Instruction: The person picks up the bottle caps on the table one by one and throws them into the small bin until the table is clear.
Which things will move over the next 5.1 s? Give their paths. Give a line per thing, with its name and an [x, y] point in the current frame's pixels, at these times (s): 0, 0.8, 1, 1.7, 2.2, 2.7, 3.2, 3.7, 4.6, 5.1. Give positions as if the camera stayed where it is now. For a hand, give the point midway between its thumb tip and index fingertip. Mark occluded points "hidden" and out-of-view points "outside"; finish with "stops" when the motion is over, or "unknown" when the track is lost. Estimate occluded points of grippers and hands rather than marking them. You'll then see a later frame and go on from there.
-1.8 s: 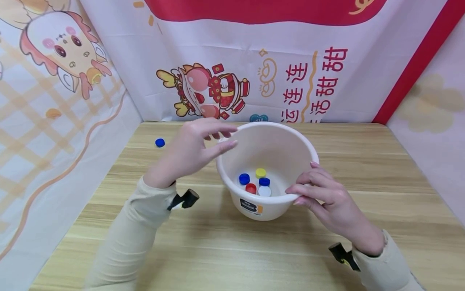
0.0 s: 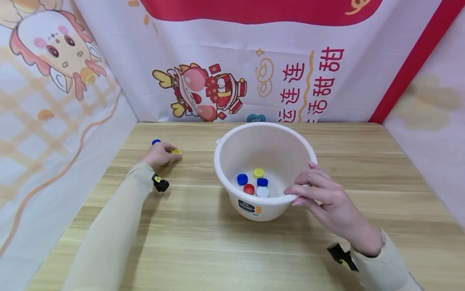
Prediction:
yellow bottle cap: [177, 151] [180, 156] [184, 162] [196, 193] [205, 216] [218, 222] [238, 225] [240, 212] [250, 174] [250, 155]
left hand: [176, 153] [182, 158] [187, 163] [201, 196] [211, 216] [225, 222] [243, 225] [246, 214] [250, 175] [252, 158]

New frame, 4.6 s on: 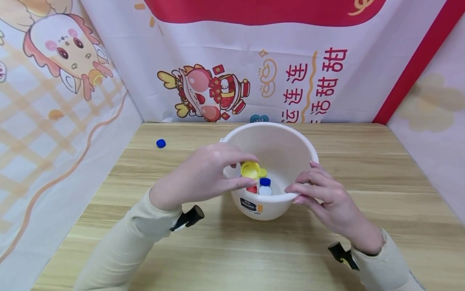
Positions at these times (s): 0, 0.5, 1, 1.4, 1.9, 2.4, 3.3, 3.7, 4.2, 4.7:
yellow bottle cap: [250, 171] [251, 153] [254, 144] hidden hidden hidden hidden hidden hidden hidden
blue bottle cap: [161, 144] [161, 144] [161, 144] [161, 144] [161, 144] [161, 144] [162, 143] [161, 144] [162, 145] [173, 146]
left hand: [252, 174] [254, 157] [255, 145] [247, 143] [197, 129] [166, 134] [161, 145] [160, 147] [162, 148] [174, 149]

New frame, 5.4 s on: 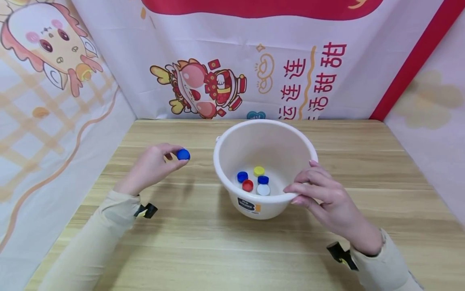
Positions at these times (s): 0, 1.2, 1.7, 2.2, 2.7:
blue bottle cap: [183, 155] [217, 216] [244, 214] [258, 173] [261, 141]
left hand: [183, 158] [218, 216] [244, 211] [255, 172] [258, 140]

